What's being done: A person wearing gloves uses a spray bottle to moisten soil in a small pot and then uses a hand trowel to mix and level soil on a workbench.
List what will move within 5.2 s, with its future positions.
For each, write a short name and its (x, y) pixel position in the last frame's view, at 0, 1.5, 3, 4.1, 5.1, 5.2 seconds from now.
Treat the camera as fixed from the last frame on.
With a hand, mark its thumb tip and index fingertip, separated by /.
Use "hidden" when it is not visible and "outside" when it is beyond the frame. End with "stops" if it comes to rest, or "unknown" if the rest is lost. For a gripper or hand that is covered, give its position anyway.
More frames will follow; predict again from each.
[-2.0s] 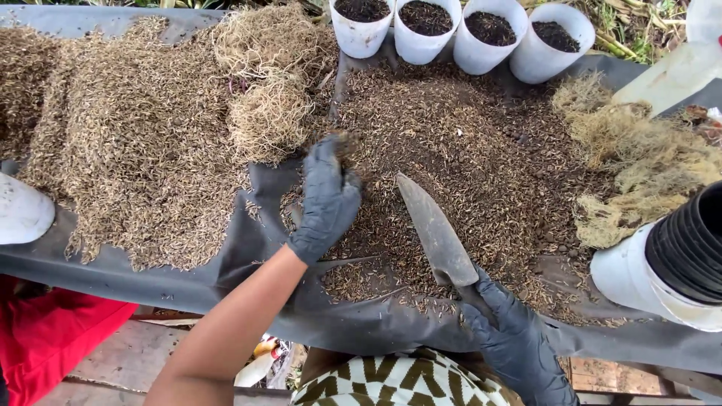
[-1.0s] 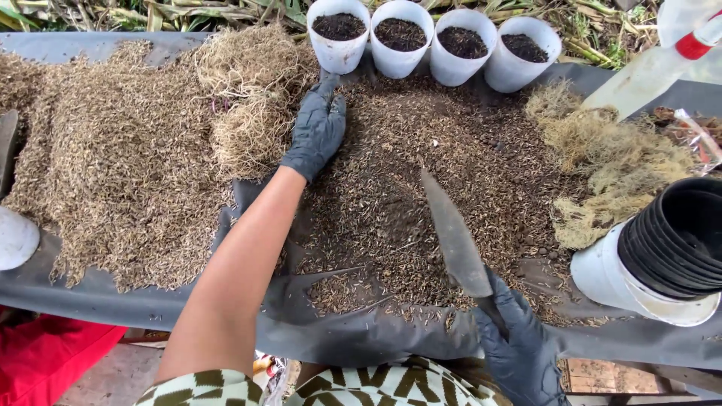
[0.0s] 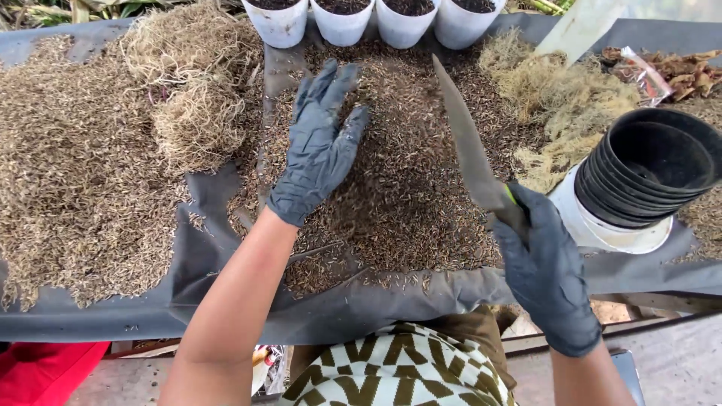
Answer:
metal hand trowel with grey and green handle: (485, 183) (414, 144) (490, 172) (478, 82) (456, 73) (448, 64)
left hand: (363, 105)/(352, 64) (338, 139)/(328, 78) (322, 106)/(307, 93) (338, 49)/(328, 31) (308, 107)/(309, 79) (306, 109)/(308, 81)
right hand: (495, 223)/(513, 188) (431, 151)/(444, 143) (475, 187)/(480, 179) (470, 101)/(489, 100) (461, 87)/(466, 81) (451, 78)/(454, 67)

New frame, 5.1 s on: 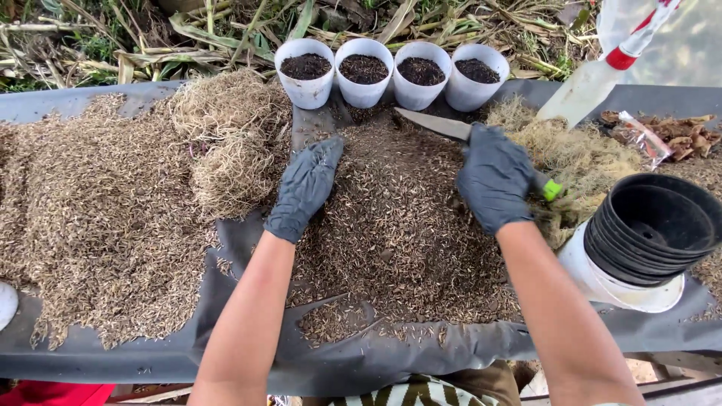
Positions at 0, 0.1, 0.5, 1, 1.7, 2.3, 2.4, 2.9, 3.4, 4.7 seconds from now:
metal hand trowel with grey and green handle: (466, 135) (458, 126) (443, 135) (481, 145) (449, 147) (464, 227) (445, 236) (450, 263) (481, 255) (519, 271)
left hand: (331, 161)/(333, 137) (329, 163)/(331, 138) (322, 166)/(329, 141) (315, 165)/(326, 142) (333, 173)/(337, 144) (328, 163)/(348, 144) (332, 165)/(352, 145) (347, 162)/(359, 148) (347, 161)/(358, 148) (329, 152)/(341, 142)
right hand: (471, 147)/(475, 142) (461, 139)/(463, 128) (435, 147)/(446, 150) (484, 157)/(497, 154) (453, 174)/(457, 166) (489, 244)/(487, 212) (463, 248)/(465, 218) (476, 285)/(468, 251) (491, 269)/(494, 239) (537, 300)/(529, 267)

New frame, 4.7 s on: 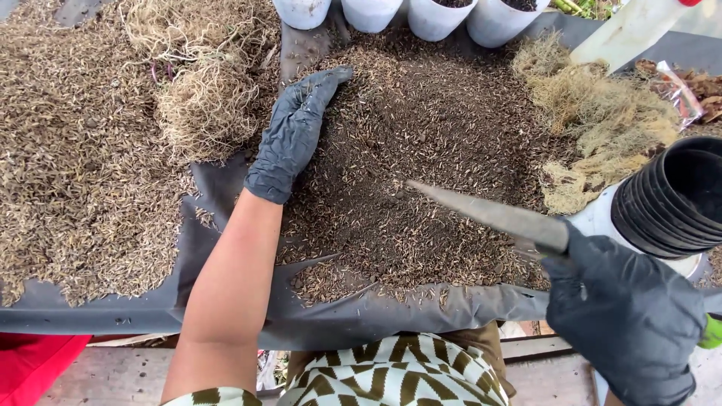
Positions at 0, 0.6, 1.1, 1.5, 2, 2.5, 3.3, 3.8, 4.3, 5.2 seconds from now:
metal hand trowel with grey and green handle: (541, 233) (483, 206) (437, 110) (498, 184) (526, 201) (470, 143) (403, 216) (523, 227) (590, 287) (645, 301)
left hand: (334, 80)/(349, 69) (337, 86)/(360, 73) (292, 63)/(321, 31) (320, 77)/(323, 49) (340, 136)/(302, 95) (339, 95)/(321, 49) (285, 67)/(295, 43) (350, 128)/(347, 84) stops
right hand: (558, 264)/(554, 229) (496, 223)/(486, 203) (461, 105)/(476, 138) (508, 196)/(513, 190) (513, 222)/(523, 236) (485, 169)/(502, 125) (413, 239)/(449, 244) (525, 256)/(540, 203) (608, 321)/(622, 292) (665, 317)/(688, 260)

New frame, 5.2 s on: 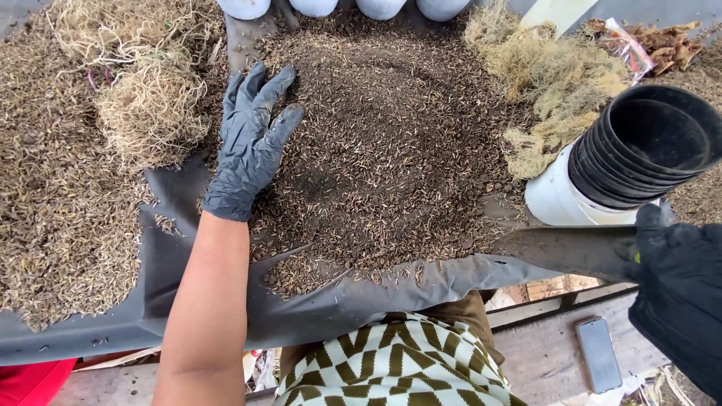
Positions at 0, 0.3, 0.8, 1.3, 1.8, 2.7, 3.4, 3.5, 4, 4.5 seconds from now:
metal hand trowel with grey and green handle: (609, 253) (577, 254) (546, 264) (509, 260) (464, 205) (438, 234) (465, 165) (468, 166) (457, 119) (415, 170)
left hand: (297, 110)/(288, 72) (297, 110)/(287, 71) (298, 109)/(288, 71) (297, 105)/(288, 69) (294, 103)/(289, 68) (288, 91)/(286, 61) (288, 101)/(282, 69) (290, 102)/(283, 70) (288, 101)/(280, 68) (293, 110)/(288, 59)
right hand: (628, 265)/(644, 207) (605, 265)/(610, 212) (551, 272)/(581, 270) (509, 261)/(520, 257) (473, 202)/(482, 206) (444, 227)/(431, 228) (486, 215)/(473, 155) (478, 221)/(477, 155) (463, 167)/(487, 121) (440, 210)/(451, 181)

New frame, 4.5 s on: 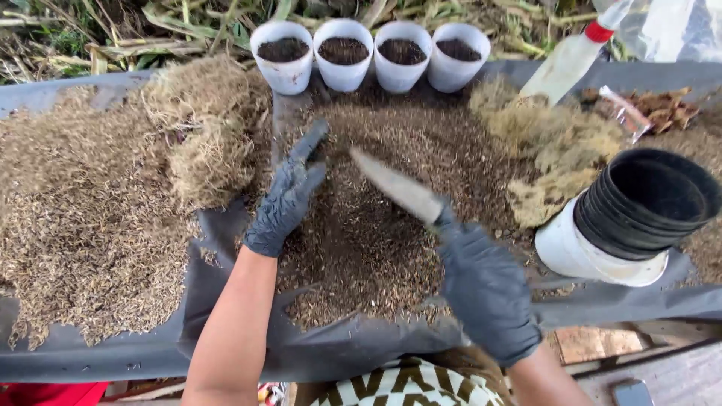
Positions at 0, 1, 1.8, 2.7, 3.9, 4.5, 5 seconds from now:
metal hand trowel with grey and green handle: (429, 210) (499, 157) (471, 146) (513, 190) (495, 220) (543, 207) (518, 196)
left hand: (323, 157)/(322, 117) (320, 147)/(304, 108) (290, 138)/(300, 107) (300, 136)/(296, 108) stops
right hand: (451, 246)/(462, 220) (493, 200)/(506, 192) (476, 190)/(475, 168) (499, 229)/(537, 202) (504, 281)/(507, 240) (528, 282)/(536, 270) (517, 250)/(532, 233)

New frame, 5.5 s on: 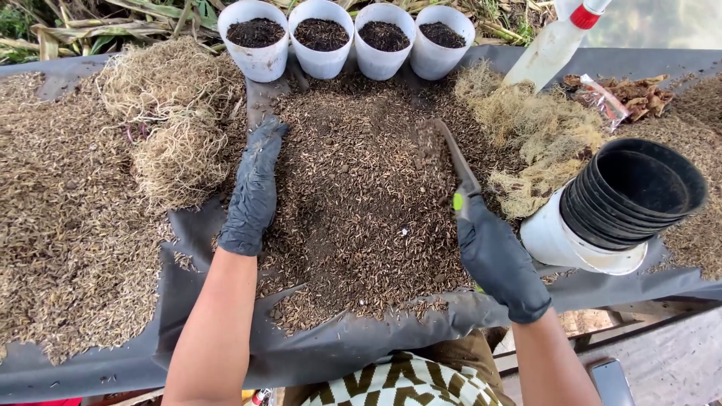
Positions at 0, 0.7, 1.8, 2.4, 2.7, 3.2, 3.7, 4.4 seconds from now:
metal hand trowel with grey and green handle: (467, 192) (460, 178) (442, 179) (458, 167) (498, 193) (533, 260) (495, 306) (458, 170)
left hand: (270, 138)/(279, 120) (268, 142)/(282, 123) (256, 138)/(280, 116) (269, 142)/(268, 116) (266, 144)/(269, 119) (260, 141)/(269, 120) (261, 145)/(275, 122) (283, 156)/(292, 121)
right hand: (463, 210)/(455, 208) (458, 219)/(469, 192) (521, 97)/(516, 100) (456, 194)/(457, 181) (494, 225)/(527, 211) (558, 269)/(549, 238) (526, 319)/(492, 283) (458, 190)/(466, 165)

